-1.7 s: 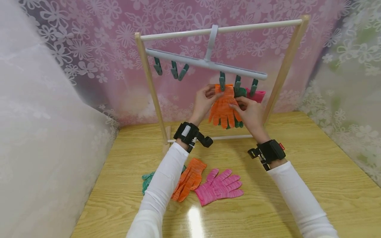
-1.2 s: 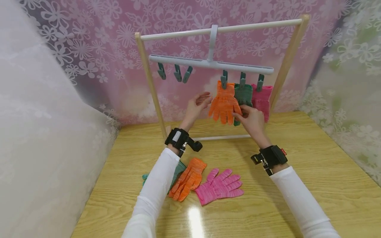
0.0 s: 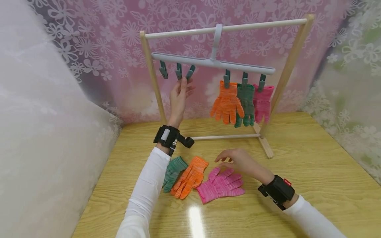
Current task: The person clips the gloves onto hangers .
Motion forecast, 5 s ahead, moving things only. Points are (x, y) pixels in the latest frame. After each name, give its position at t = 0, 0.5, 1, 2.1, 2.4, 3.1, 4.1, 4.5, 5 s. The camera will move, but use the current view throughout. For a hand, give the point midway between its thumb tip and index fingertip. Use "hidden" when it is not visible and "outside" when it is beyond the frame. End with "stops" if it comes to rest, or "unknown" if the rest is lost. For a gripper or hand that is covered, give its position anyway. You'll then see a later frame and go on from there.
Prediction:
grey clip hanger: (213, 63) (214, 63) (214, 63) (216, 64) (216, 63) (220, 64) stops
pink knit glove: (220, 186) (218, 187) (226, 181) (234, 173) (232, 174) (225, 158) (212, 113) (208, 106) (208, 103)
left hand: (191, 80) (195, 75) (199, 71) (203, 71) (204, 71) (209, 74) stops
right hand: (220, 163) (218, 188) (226, 186) (223, 157) (219, 159) (218, 140) (216, 96) (212, 87) (213, 83)

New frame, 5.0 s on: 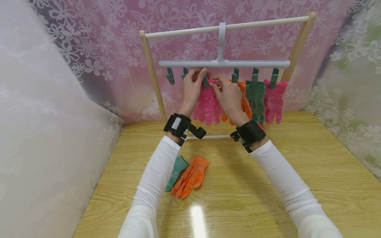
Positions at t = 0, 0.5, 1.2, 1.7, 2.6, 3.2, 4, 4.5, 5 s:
pink knit glove: (208, 102) (207, 103) (211, 104) (205, 106) (192, 110) stops
orange knit glove: (191, 177) (191, 177) (191, 177) (191, 177) (191, 177) (191, 177) (194, 175) (195, 167) (193, 155)
left hand: (209, 70) (208, 83) (207, 107) (207, 116) (203, 127) (199, 147) (200, 159) (204, 149) (199, 135)
right hand: (213, 82) (215, 92) (224, 106) (214, 88) (186, 79) (185, 78) (189, 80) stops

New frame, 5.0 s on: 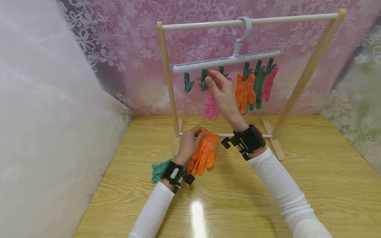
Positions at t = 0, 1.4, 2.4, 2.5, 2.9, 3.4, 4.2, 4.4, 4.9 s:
orange knit glove: (203, 151) (203, 111) (204, 108) (203, 109) (204, 107) (203, 107) (208, 108) (209, 108) (206, 114)
left hand: (210, 132) (200, 94) (200, 91) (200, 91) (200, 89) (197, 95) (202, 111) (203, 112) (205, 116)
right hand: (208, 76) (205, 73) (205, 73) (205, 73) (206, 74) (206, 79) (219, 87) (217, 86) (196, 88)

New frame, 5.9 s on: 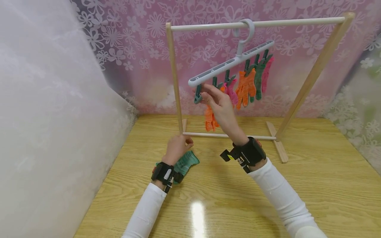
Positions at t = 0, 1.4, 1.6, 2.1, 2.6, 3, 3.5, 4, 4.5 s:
green knit glove: (182, 165) (194, 155) (194, 152) (198, 142) (200, 129) (201, 124) (206, 121) stops
left hand: (195, 143) (200, 138) (200, 136) (200, 128) (195, 115) (195, 110) (198, 105) (198, 104) (198, 107)

